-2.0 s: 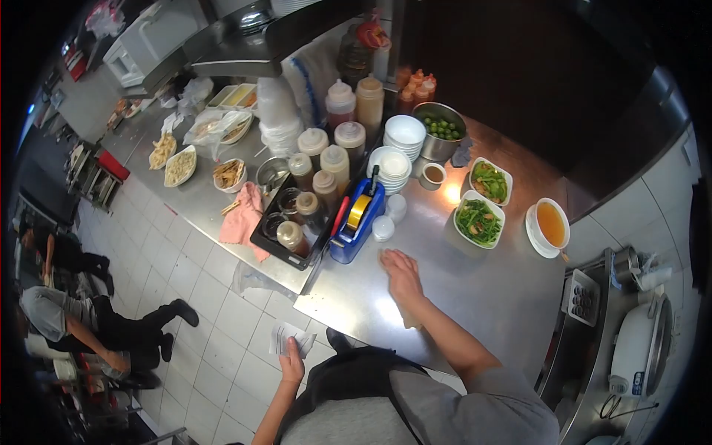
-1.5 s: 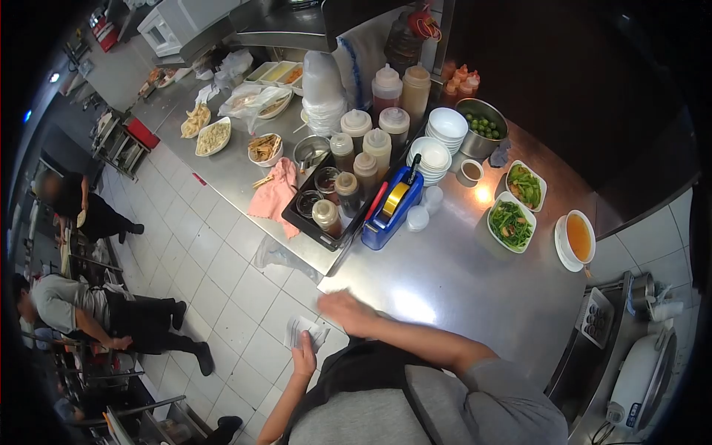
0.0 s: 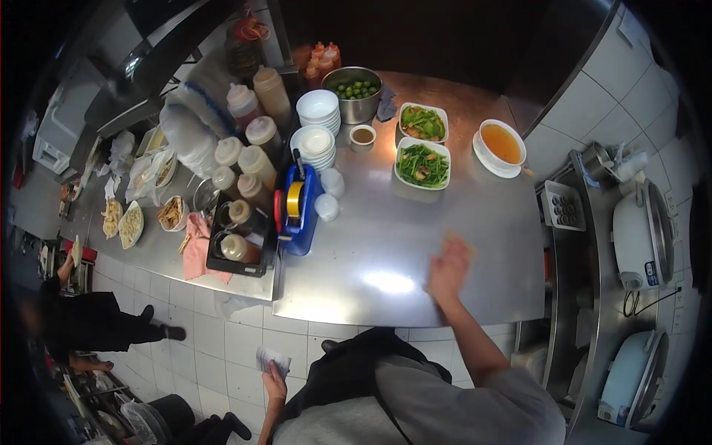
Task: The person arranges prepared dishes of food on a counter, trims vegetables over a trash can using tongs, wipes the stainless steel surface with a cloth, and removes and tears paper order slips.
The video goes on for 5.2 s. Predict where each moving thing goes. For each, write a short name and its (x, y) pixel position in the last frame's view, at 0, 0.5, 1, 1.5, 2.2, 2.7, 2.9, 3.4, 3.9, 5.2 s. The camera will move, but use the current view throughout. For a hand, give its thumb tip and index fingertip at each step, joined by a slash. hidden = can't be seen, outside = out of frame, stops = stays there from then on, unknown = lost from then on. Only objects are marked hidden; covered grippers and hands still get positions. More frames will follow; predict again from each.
brown paper towel: (454, 246) (298, 343) (459, 306) (533, 280) (365, 160) (314, 286) (287, 308) (237, 389) (156, 289) (144, 231)
white paper order slip: (273, 362) (259, 384) (267, 355) (289, 356) (299, 385) (257, 380) (229, 400) (176, 425) (124, 362) (92, 221)
left hand: (271, 361)/(278, 376) (257, 383)/(262, 389) (266, 354)/(272, 361) (288, 354)/(290, 362) (299, 386)/(305, 389) (262, 384)/(256, 363) (224, 402)/(228, 377) (159, 425)/(172, 403) (112, 364)/(122, 342) (94, 235)/(92, 219)
right hand: (436, 261)/(451, 243) (308, 347)/(295, 339) (463, 307)/(473, 286) (546, 261)/(556, 252) (355, 184)/(362, 163) (321, 317)/(313, 289) (301, 334)/(285, 318) (227, 383)/(224, 376) (147, 283)/(154, 280) (143, 240)/(143, 231)

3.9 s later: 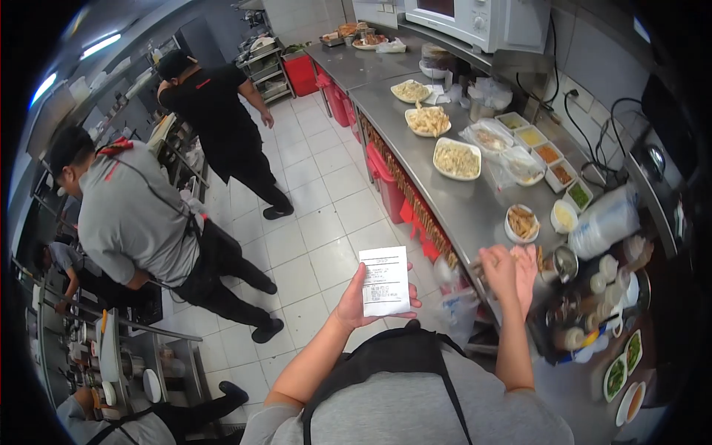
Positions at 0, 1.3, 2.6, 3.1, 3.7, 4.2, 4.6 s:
brown paper towel: (481, 268) (477, 173) hidden hidden hidden hidden hidden
white paper order slip: (384, 281) (447, 121) (438, 94) (435, 83) stops
left hand: (359, 259)/(410, 264) (434, 118)/(445, 107) (440, 82)/(429, 69) outside unknown
right hand: (482, 253)/(485, 258) (470, 194)/(478, 188) (472, 192)/(480, 188) (476, 191)/(484, 187) (472, 204)/(481, 198) (476, 183)/(485, 177) (475, 179)/(484, 173)

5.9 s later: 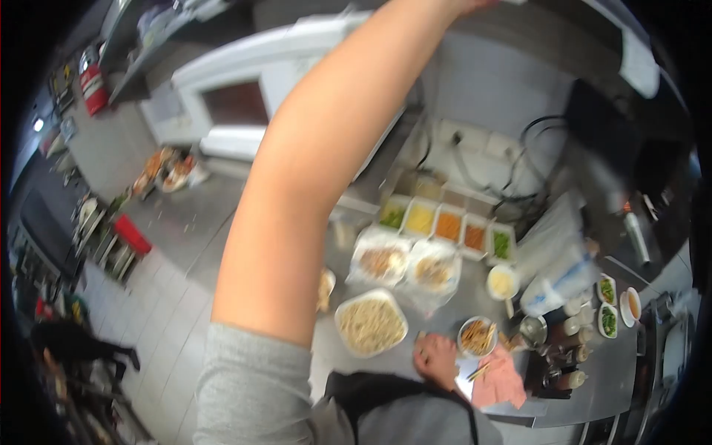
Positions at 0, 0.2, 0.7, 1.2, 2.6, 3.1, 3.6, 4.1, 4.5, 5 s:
white plate of fried rice: (370, 323) (370, 323) (370, 323) (371, 323) (602, 394) (592, 394) (600, 382) stops
white plate of battered fried strips: (325, 290) (325, 290) (325, 290) (325, 290) (416, 328) (588, 380) (595, 412) (608, 418) (617, 391) (617, 385)
left hand: outside outside outside (310, 344)/(315, 351) (382, 341)/(389, 319) (569, 388)/(571, 369) (580, 414)/(584, 397) (591, 420)/(592, 407) (589, 404)/(590, 393) (612, 397)/(619, 383)
right hand: (419, 354)/(420, 343) (419, 355)/(420, 343) (417, 357)/(420, 342) (411, 326)/(411, 316) (586, 424)/(590, 412) (582, 409)/(586, 403) (619, 408)/(611, 398) (605, 437)/(609, 422) (611, 407)/(617, 398) (623, 380)/(628, 376)

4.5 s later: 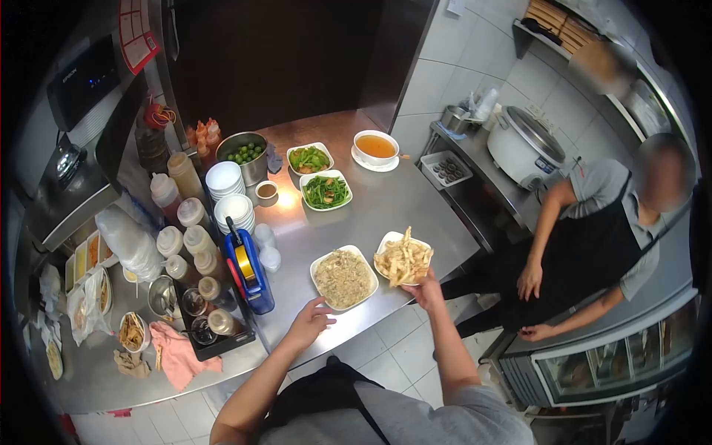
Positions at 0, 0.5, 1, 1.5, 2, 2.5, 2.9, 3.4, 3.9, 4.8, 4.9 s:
white plate of fried rice: (343, 278) (343, 278) (343, 278) (343, 278) (343, 278) (343, 278) (343, 276) (376, 257) (370, 262) stops
white plate of battered fried strips: (403, 258) (398, 251) (398, 251) (398, 251) (396, 252) (395, 251) (404, 253) (419, 238) stops
small white sauce dish: hidden hidden hidden hidden hidden hidden hidden (232, 209) (232, 209) (316, 251) (315, 269)
left hand: (328, 317)/(325, 300) (383, 279)/(377, 258) (388, 261)/(384, 250) (376, 262)/(373, 242) (371, 257)/(365, 251) (358, 237)/(359, 241) (316, 281)/(312, 275) (358, 261)/(357, 255) (298, 344)/(305, 342) (239, 437)/(240, 435) (224, 429)/(225, 427)
right hand: (415, 279)/(420, 260) (411, 237)/(419, 226) (416, 224)/(418, 219) (422, 245)/(423, 234) (425, 244)/(426, 236) (406, 275)/(402, 269) (428, 267)/(423, 254) (443, 244)/(441, 234) (264, 214)/(260, 202) (320, 246)/(325, 246) (321, 270)/(325, 269)

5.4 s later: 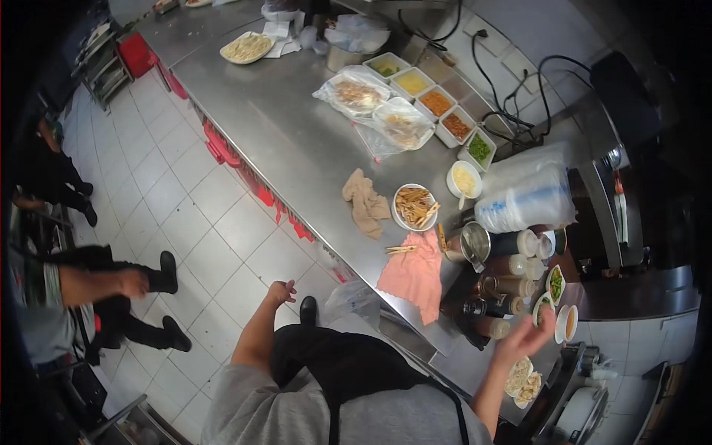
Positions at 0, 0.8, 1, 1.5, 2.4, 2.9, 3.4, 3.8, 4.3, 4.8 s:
wooden clothespin: hidden hidden hidden hidden (248, 156) (213, 181) hidden hidden hidden (541, 369)
left hand: (293, 281)/(293, 290) (236, 172)/(245, 174) (237, 172)/(257, 168) (221, 156)/(233, 151) (225, 159)/(234, 156) (201, 183)/(203, 179) (469, 342)/(482, 319) (518, 365)/(526, 345) (517, 356)/(527, 344) (492, 355)/(518, 322)
right hand: (522, 316)/(534, 309) (391, 279)/(394, 275) (391, 277)/(395, 273) (388, 268)/(391, 264) (388, 268)/(391, 263) (392, 279)/(394, 273) (479, 343)/(496, 308) (550, 366)/(552, 363) (542, 365)/(552, 363) (543, 299)/(553, 285)

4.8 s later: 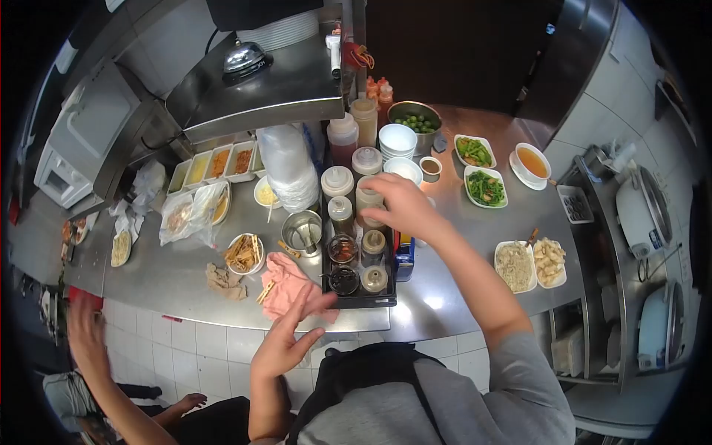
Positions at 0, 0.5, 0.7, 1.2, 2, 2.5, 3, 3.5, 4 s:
squeeze bottle of dark sauce: (340, 215) (338, 210) (375, 191) (591, 237) (541, 174) (523, 199) (515, 176) (514, 161) (507, 153)
left hand: (325, 331)/(313, 284) (284, 341)/(280, 305) (306, 329)/(302, 293) (368, 318)/(365, 285) (306, 343)/(297, 316) (338, 329)/(323, 300) (329, 336)/(317, 307) (313, 361)/(300, 337) (325, 337)/(314, 309)
right hand: (369, 216)/(369, 192) (334, 229)/(337, 200) (379, 203)/(395, 170) (592, 220)/(598, 208) (533, 161)/(542, 143) (513, 190)/(511, 183) (512, 182)/(514, 170) (499, 143)/(499, 141) (498, 141)/(507, 123)

